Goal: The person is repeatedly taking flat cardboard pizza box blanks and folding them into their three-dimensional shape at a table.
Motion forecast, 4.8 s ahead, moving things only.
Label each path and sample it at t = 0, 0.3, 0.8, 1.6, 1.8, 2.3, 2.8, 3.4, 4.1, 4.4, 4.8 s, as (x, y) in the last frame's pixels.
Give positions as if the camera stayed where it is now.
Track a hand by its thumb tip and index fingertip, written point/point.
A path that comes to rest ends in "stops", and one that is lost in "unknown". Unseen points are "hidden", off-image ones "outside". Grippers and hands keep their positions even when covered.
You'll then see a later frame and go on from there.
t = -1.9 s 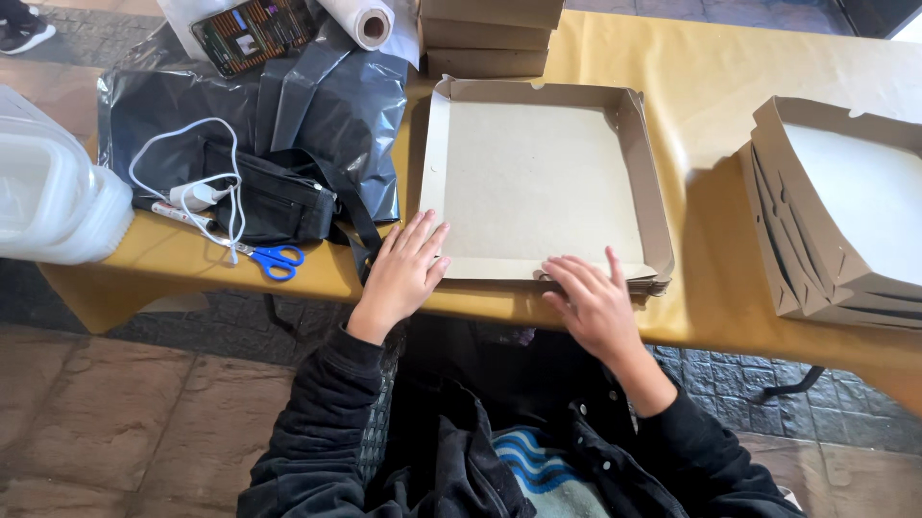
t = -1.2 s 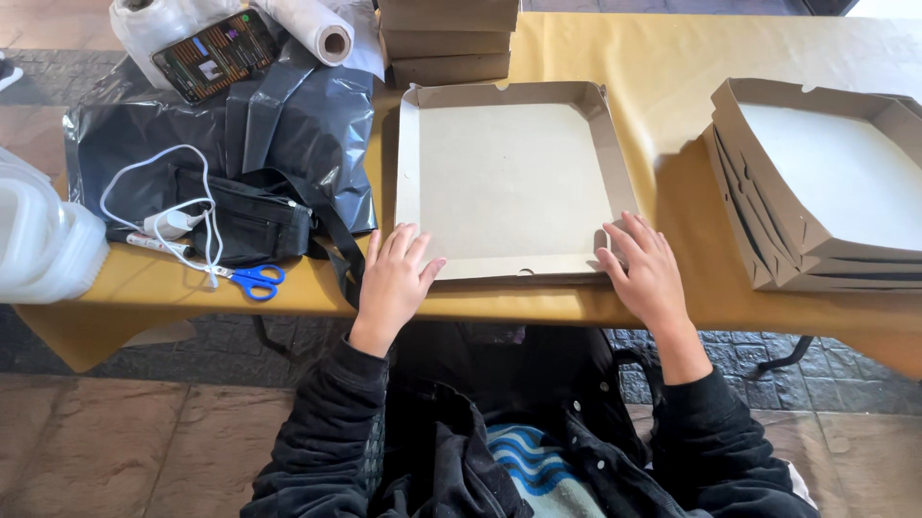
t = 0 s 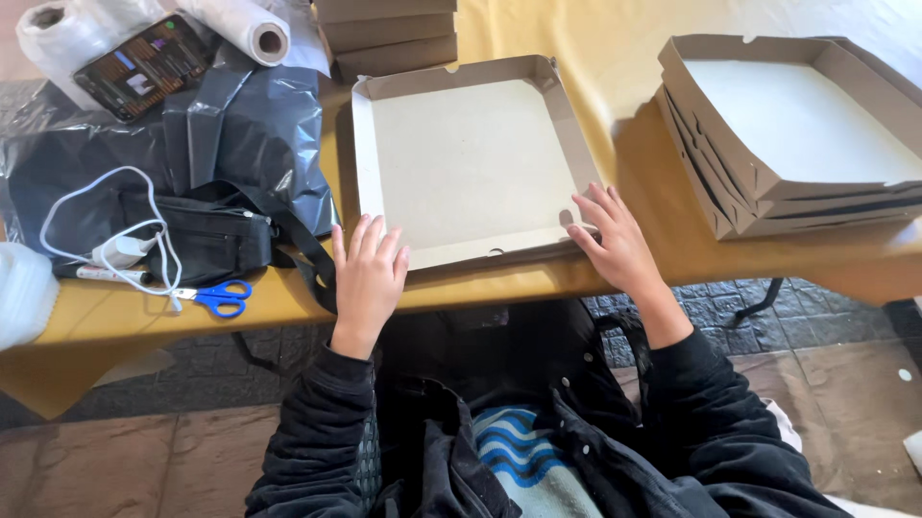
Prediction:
brown cardboard pizza box tray: (795, 118) (795, 118) (837, 125) (701, 86) (599, 102) (497, 141) (475, 162) (477, 159) (470, 158) stops
left hand: (408, 249)/(400, 228) (471, 241)/(469, 229) (591, 268)/(598, 250) (491, 251)/(493, 219) (426, 224)/(400, 178) (398, 234)/(374, 189) (408, 247)/(396, 240) (424, 240)/(403, 208) (563, 213)/(565, 213) stops
right hand: (568, 231)/(574, 198) (646, 202)/(652, 181) (754, 193)/(780, 170) (712, 201)/(726, 192) (668, 221)/(679, 208) (610, 224)/(613, 216) (592, 224)/(589, 213) (592, 206)/(598, 188) (588, 203)/(596, 203) stops

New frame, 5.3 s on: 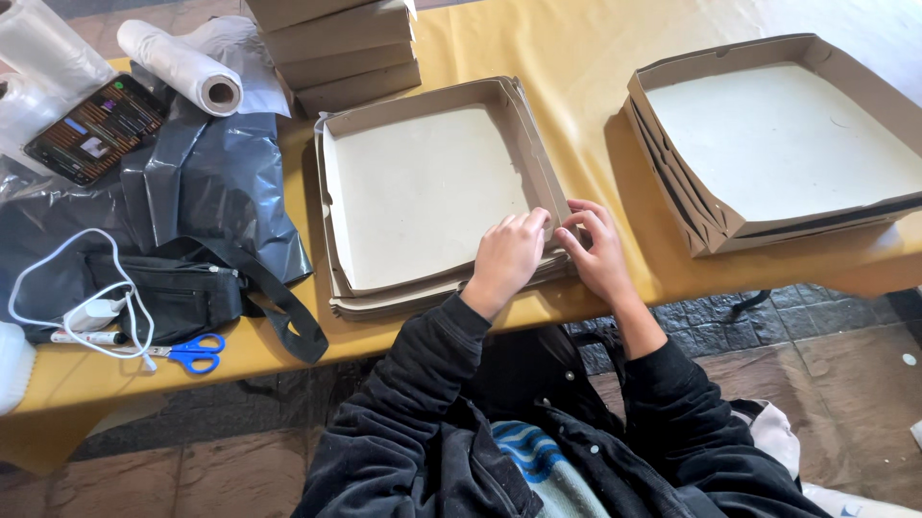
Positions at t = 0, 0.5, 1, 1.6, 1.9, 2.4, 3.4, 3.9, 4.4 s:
brown cardboard pizza box tray: (432, 187) (437, 190) (436, 192) (427, 195) (444, 199) (479, 206) (477, 211) (475, 209) (472, 200)
left hand: (540, 233)/(546, 222) (511, 264)/(511, 252) (364, 279)/(374, 265) (373, 289)/(368, 290) (382, 312)/(379, 304) (444, 331)/(466, 329) (466, 335)/(466, 316) (430, 306)/(428, 296) (386, 292)/(369, 290)
right hand: (556, 231)/(564, 226) (576, 227)/(582, 208) (570, 228)/(572, 214) (499, 269)/(495, 263) (519, 255)/(508, 255) (573, 228)/(570, 236) (540, 304)/(534, 309) (567, 289)/(563, 285) (600, 246)/(589, 231)

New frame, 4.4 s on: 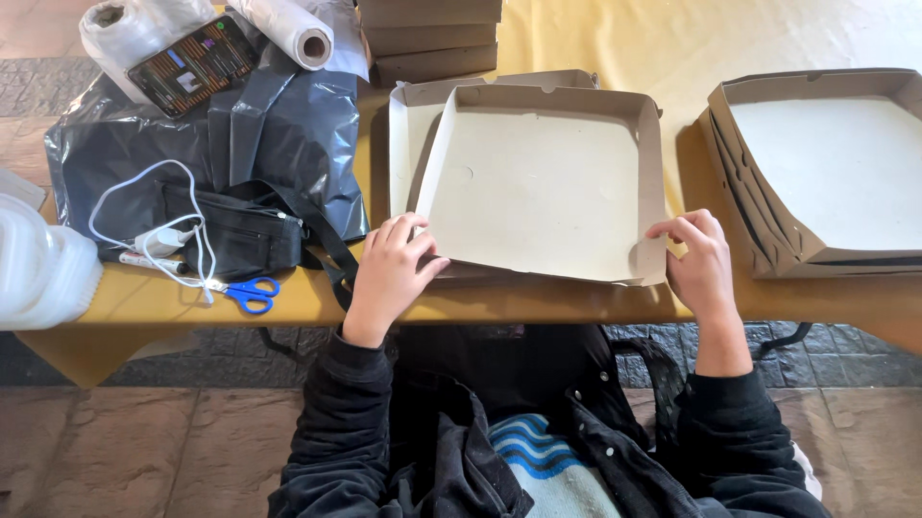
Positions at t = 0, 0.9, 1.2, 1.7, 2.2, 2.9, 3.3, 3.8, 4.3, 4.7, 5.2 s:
brown cardboard pizza box tray: (542, 184) (548, 187) (544, 186) (533, 195) (538, 195) (552, 187) (566, 170) (562, 156) (556, 150) (557, 147) (553, 156)
left hand: (445, 261)/(428, 257) (433, 262)/(464, 267) (435, 259)/(458, 265) (443, 283)/(453, 291) (464, 287)/(464, 289) (507, 303)/(511, 298) (531, 318)/(538, 310) (525, 300)/(534, 293) (526, 300)/(534, 292) (528, 301)/(539, 289) (531, 304)/(528, 296)
right hand: (659, 250)/(652, 234) (706, 214)/(687, 211) (691, 217)/(677, 210) (652, 255)/(663, 223) (674, 232)/(674, 203) (660, 222)/(664, 228) (596, 272)/(632, 251) (609, 265)/(639, 245) (596, 268)/(625, 246) (591, 267)/(619, 243) (603, 261)/(631, 237)

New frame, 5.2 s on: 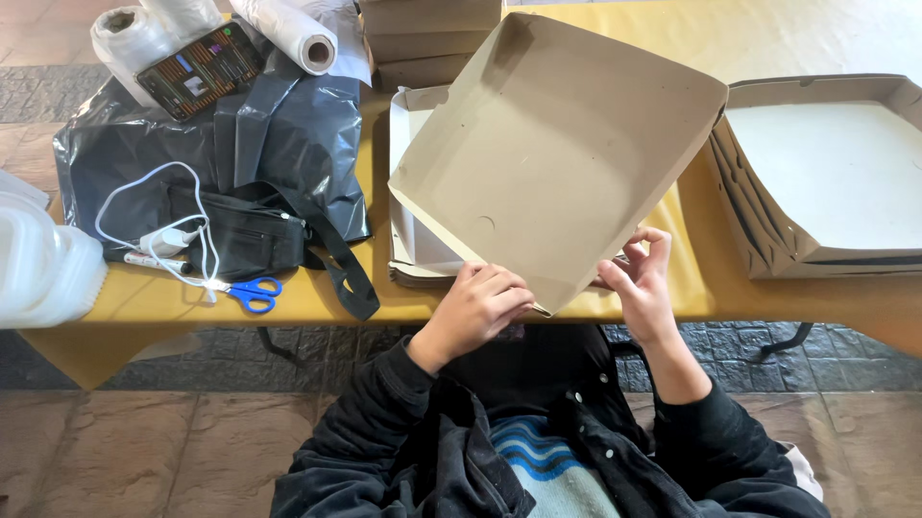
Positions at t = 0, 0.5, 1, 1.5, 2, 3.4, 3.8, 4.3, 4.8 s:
brown cardboard pizza box tray: (555, 161) (550, 164) (561, 178) (582, 186) (575, 176) (564, 169) (559, 177) (563, 189) (528, 170)
left hand: (533, 307)/(531, 299) (531, 296)/(524, 290) (499, 274)/(495, 251) (467, 272)/(453, 266) (479, 264)/(454, 265) (516, 304)/(522, 279) (467, 255)/(466, 246) (400, 250)/(413, 255) (433, 259)/(437, 243)
right hand: (604, 264)/(631, 241) (608, 258)/(630, 235) (653, 242)/(666, 215) (715, 225)/(711, 203) (741, 227)/(713, 217) (609, 265)/(615, 228) (647, 253)/(649, 215) (670, 244)/(670, 210) (648, 191)/(642, 176)

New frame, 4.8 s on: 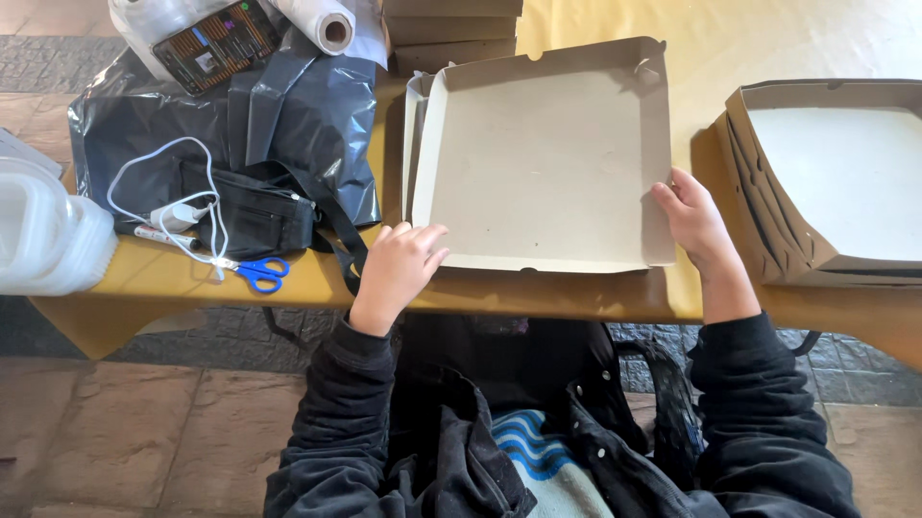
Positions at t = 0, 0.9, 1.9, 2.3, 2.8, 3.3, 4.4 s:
brown cardboard pizza box tray: (545, 164) (518, 167) (517, 174) (514, 175) (521, 173) stops
brown cardboard pizza box tray: (847, 176) (847, 176) (847, 176) (847, 176) (847, 176) (902, 183) (870, 116)
left hand: (444, 250)/(448, 234) (485, 238)/(474, 212) (473, 253)/(457, 216) (473, 252)/(457, 215) (491, 250)/(484, 237) (586, 284)/(589, 278) (600, 300)/(610, 288)
right hand: (665, 192)/(660, 176) (568, 215)/(576, 179) (574, 247)/(580, 214) (578, 247)/(581, 217) (590, 249)/(590, 228) (776, 219)/(778, 213) (801, 234)/(810, 231)

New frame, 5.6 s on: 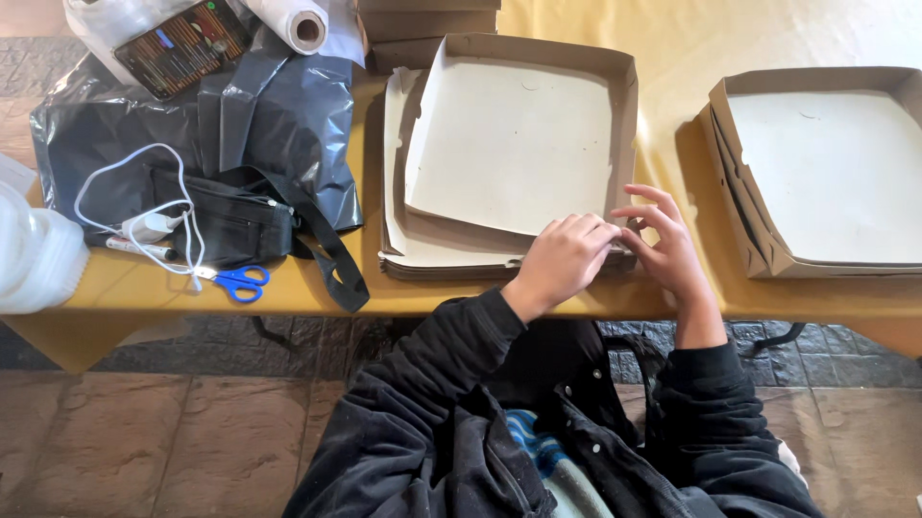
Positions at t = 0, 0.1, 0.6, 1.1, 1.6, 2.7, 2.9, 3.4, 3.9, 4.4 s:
brown cardboard pizza box tray: (519, 141) (519, 141) (518, 140) (517, 143) (504, 152) (496, 163) (489, 162) (477, 181) (494, 187) (512, 185)
left hand: (609, 247)/(613, 234) (611, 242)/(614, 230) (601, 237)/(600, 222) (483, 222)/(460, 217) (439, 243)/(425, 235) (415, 223)/(424, 227) (410, 202)/(416, 200) (355, 183)/(382, 192) (347, 209)/(366, 219) (415, 283)/(433, 290)
right hand: (614, 230)/(614, 212) (614, 232)/(616, 211) (623, 230)/(618, 212) (633, 234)/(624, 237) (613, 239)/(602, 231) (411, 261)/(410, 251) (412, 253)/(407, 251) (437, 301)/(428, 300) (571, 301)/(566, 302) (669, 226)/(650, 220)

